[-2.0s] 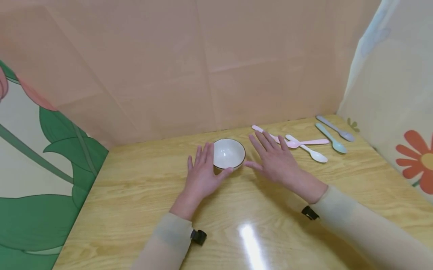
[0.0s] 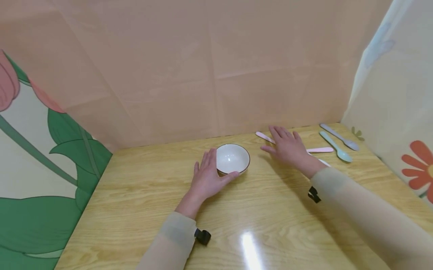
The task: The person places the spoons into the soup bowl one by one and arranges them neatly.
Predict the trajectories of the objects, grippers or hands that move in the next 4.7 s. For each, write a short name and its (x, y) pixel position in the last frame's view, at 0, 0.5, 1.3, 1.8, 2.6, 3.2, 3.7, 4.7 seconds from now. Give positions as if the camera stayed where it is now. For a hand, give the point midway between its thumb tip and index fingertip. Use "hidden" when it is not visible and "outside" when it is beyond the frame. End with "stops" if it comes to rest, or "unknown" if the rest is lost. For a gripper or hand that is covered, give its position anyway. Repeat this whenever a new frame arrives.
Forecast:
pink plastic spoon: (272, 140) (272, 140) (272, 140) (271, 141) (268, 147) (268, 148) (267, 148) (259, 143)
right hand: (274, 137) (273, 136) (272, 139) (273, 138) (270, 143) (272, 143) (270, 135) (265, 127)

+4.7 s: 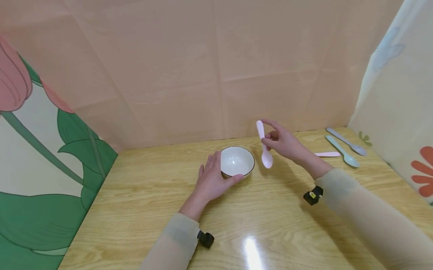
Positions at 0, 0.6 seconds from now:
pink plastic spoon: (264, 144) (251, 142)
right hand: (270, 130) (258, 127)

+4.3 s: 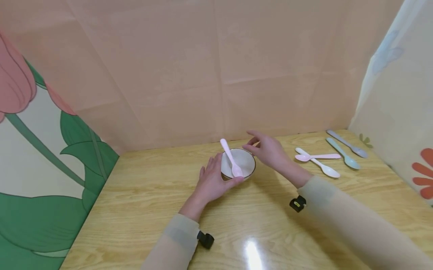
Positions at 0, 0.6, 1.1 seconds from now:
right hand: (253, 139) (282, 133) (308, 136)

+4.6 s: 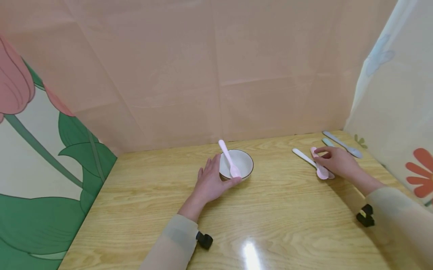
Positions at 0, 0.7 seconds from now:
pink plastic spoon: (319, 163) (307, 155)
right hand: (323, 155) (311, 144)

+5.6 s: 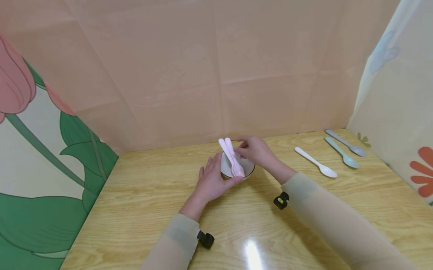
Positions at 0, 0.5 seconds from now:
right hand: (243, 145) (252, 140)

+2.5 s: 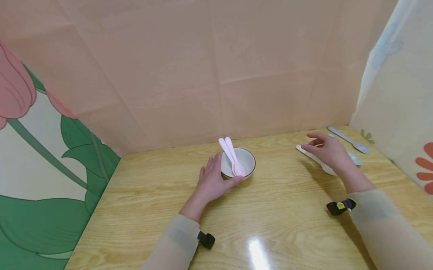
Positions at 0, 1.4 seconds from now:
right hand: (313, 140) (320, 151)

